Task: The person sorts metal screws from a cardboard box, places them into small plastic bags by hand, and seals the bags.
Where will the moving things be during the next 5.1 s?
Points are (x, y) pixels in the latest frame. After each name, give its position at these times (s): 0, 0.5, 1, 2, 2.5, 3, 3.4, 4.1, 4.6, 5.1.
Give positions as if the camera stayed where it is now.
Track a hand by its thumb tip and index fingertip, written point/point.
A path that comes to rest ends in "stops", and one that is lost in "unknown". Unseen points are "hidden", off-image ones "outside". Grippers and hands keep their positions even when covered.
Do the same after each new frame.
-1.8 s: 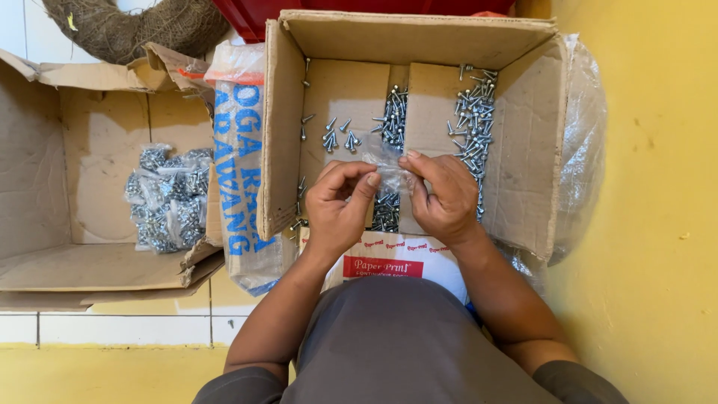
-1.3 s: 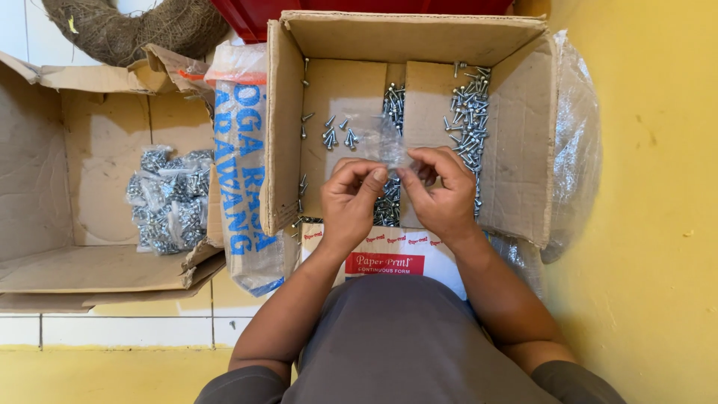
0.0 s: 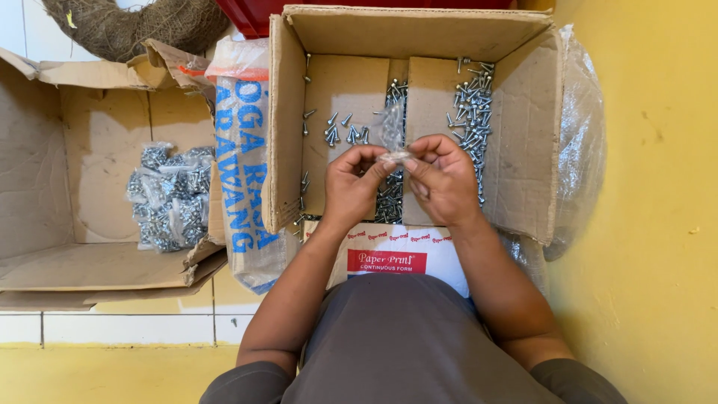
small clear plastic bag: (393, 140) (396, 144) (397, 153) (400, 167) (395, 173) (388, 175) (393, 174) (413, 164) (393, 159) (400, 174)
left hand: (396, 158)/(388, 149) (397, 168)/(389, 152) (388, 159)/(382, 144) (394, 169)/(388, 160) (374, 162)/(377, 155) (391, 180)/(379, 167) (376, 177)/(379, 176) (404, 177)/(402, 166) (383, 167)/(378, 159) (392, 183)/(394, 180)
right hand: (405, 161)/(411, 146) (407, 165)/(413, 148) (406, 158)/(412, 151) (411, 155)/(413, 139) (400, 180)/(408, 148) (400, 173)/(401, 159) (401, 173)/(401, 160) (421, 157)/(431, 159) (401, 175)/(415, 160) (408, 173)/(407, 160)

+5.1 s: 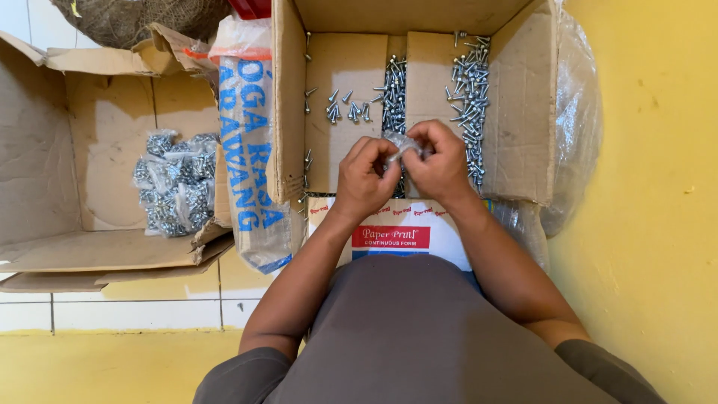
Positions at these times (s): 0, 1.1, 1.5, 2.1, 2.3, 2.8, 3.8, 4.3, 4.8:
small clear plastic bag: (401, 147) (404, 136) (400, 139) (412, 148) (402, 152) (394, 148) (478, 84) (491, 81) (495, 71)
bunch of loose metal screws: (470, 91) (470, 91) (470, 91) (470, 91) (470, 91) (470, 91) (494, 98) (493, 111) (484, 110)
left hand: (393, 155)/(395, 152) (395, 143)/(393, 139) (389, 143)/(385, 144) (395, 152)/(401, 151) (403, 174)/(395, 139) (387, 157)/(387, 145) (475, 78)/(472, 72) (494, 69)/(488, 73) (495, 59)/(483, 58)
right hand: (408, 148)/(407, 134) (412, 131)/(413, 126) (414, 141)/(414, 139) (422, 145)/(419, 130) (415, 145)/(414, 135) (406, 134)/(407, 129) (428, 178)/(485, 149) (460, 145)/(511, 116) (444, 161)/(499, 128)

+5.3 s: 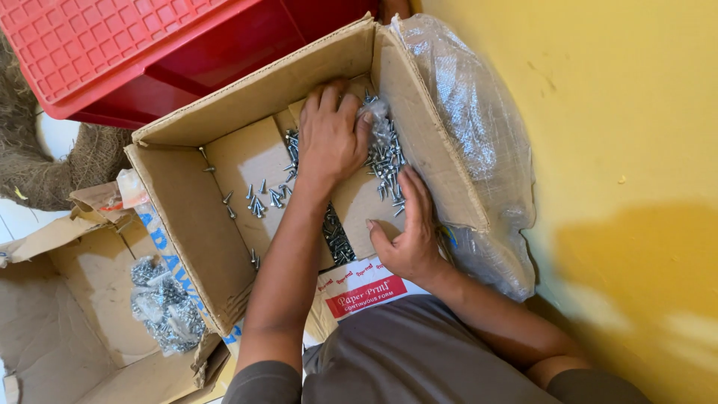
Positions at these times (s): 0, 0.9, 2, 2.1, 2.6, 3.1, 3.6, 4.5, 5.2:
small clear plastic bag: (376, 116) (387, 155) (347, 133) (348, 125) (338, 119) (332, 123) (339, 134) (328, 136) (377, 156)
bunch of loose metal screws: (386, 157) (379, 150) (330, 154) (331, 146) (325, 140) (320, 151) (316, 162) (317, 154) (341, 153)
left hand: (366, 115)/(354, 107) (386, 149)/(381, 146) (333, 130)/(330, 127) (336, 123)/(331, 118) (327, 119)/(326, 112) (331, 125)/(328, 129) (337, 144)/(336, 140) (322, 133)/(331, 131) (376, 153)/(372, 149)
right hand: (373, 221)/(402, 174) (372, 208)/(398, 157) (362, 177)/(368, 130) (362, 173)/(365, 119) (359, 144)/(352, 96) (353, 107)/(341, 84) (367, 124)/(361, 101) (338, 109)/(347, 79) (374, 188)/(389, 142)

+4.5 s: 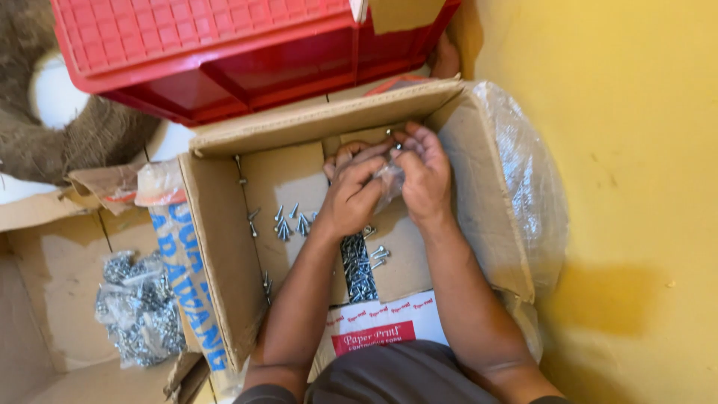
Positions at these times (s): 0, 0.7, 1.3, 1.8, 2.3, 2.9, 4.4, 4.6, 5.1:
small clear plastic bag: (389, 180) (428, 206) (428, 200) (400, 211) (325, 248) (312, 275) (354, 275) (359, 268) (352, 267)
open cardboard box with loose bottom flaps: (353, 215) (353, 215) (353, 215) (353, 215) (353, 215) (353, 215) (367, 224) (374, 221) (371, 219)
bunch of loose metal screws: (365, 191) (391, 195) (408, 190) (376, 228) (340, 237) (340, 237) hidden hidden hidden
left hand: (386, 176)/(391, 175) (429, 205)/(423, 198) (431, 195)/(425, 193) (395, 218)/(392, 215) (317, 246)/(318, 246) (305, 278)/(308, 272) (348, 271)/(353, 266) (357, 267)/(354, 260) (350, 267)/(343, 261)
right hand: (395, 152)/(406, 124) (424, 239)/(443, 196) (425, 222)/(446, 179) (394, 227)/(404, 175) (403, 259)/(391, 202) (351, 276)/(343, 238) (438, 282)/(411, 264) (398, 272)/(378, 255) (384, 269)/(370, 249)

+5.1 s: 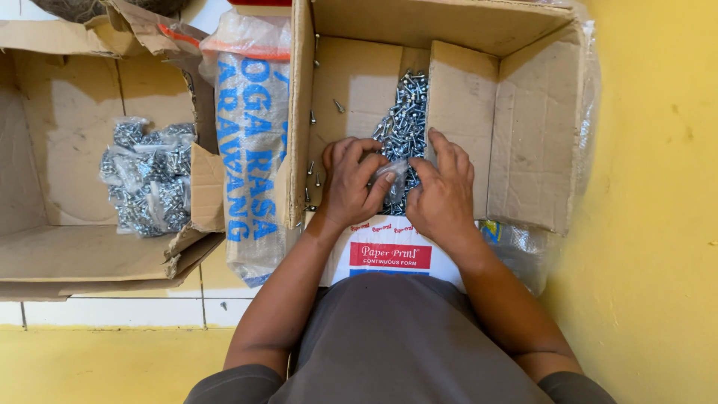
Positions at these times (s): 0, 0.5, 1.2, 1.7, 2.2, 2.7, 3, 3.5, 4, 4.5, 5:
small clear plastic bag: (393, 175) (391, 166) (390, 165) (390, 161) (395, 171) (392, 169) (394, 170) (393, 168) (393, 167) (391, 150) (386, 121)
open cardboard box with loose bottom flaps: (427, 127) (426, 132) (426, 132) (426, 133) (426, 134) (429, 138) (435, 136) (436, 133) (434, 129) (431, 109) (417, 78)
left hand: (392, 173)/(383, 168) (389, 166)/(379, 149) (392, 179)/(391, 150) (388, 164)/(384, 153) (395, 177)/(391, 167) (389, 168)/(386, 159) (389, 171)/(387, 161) (386, 167)/(386, 159) (386, 165)/(386, 158) (382, 150)/(379, 145) (376, 124)/(373, 121)
right hand: (421, 190)/(411, 165) (403, 184)/(401, 146) (403, 166)/(405, 160) (402, 196)/(398, 172) (430, 200)/(425, 193) (397, 245)/(405, 207) (419, 211)/(450, 174) (449, 194)/(501, 175) (489, 189)/(548, 175) (461, 69)/(516, 26) (480, 55)/(517, 5)

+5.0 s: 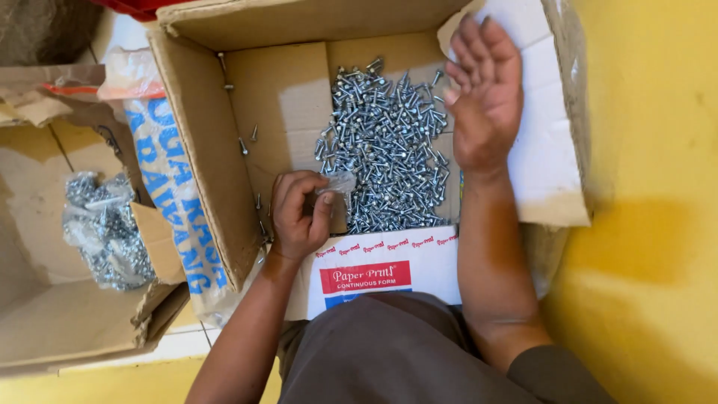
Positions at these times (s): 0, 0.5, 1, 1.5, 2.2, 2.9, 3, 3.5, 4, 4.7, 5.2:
small clear plastic bag: (339, 185) (371, 215) (373, 223) (380, 224) (374, 221) (373, 220) (370, 223) (358, 222) (340, 234) (360, 222) (362, 205)
open cardboard box with loose bottom flaps: (370, 130) (403, 174) stops
left hand: (327, 193)/(325, 185) (358, 230)/(355, 216) (369, 231)/(364, 219) (366, 227)/(370, 226) (375, 240)/(377, 239) (360, 226)/(354, 231) (359, 233)/(354, 235) (350, 234)/(338, 236) (333, 235)/(324, 241) (355, 251)/(344, 249) (380, 264)/(356, 257)
right hand: (445, 94)/(490, 26) (421, 181)/(435, 145) (420, 199)/(422, 190) (384, 231)/(387, 212) (387, 225)/(398, 223) (404, 228)/(393, 227) (403, 229)/(387, 225) (379, 216)/(375, 217) (358, 243)/(352, 234) (381, 210)/(377, 206) (390, 204)/(378, 196)

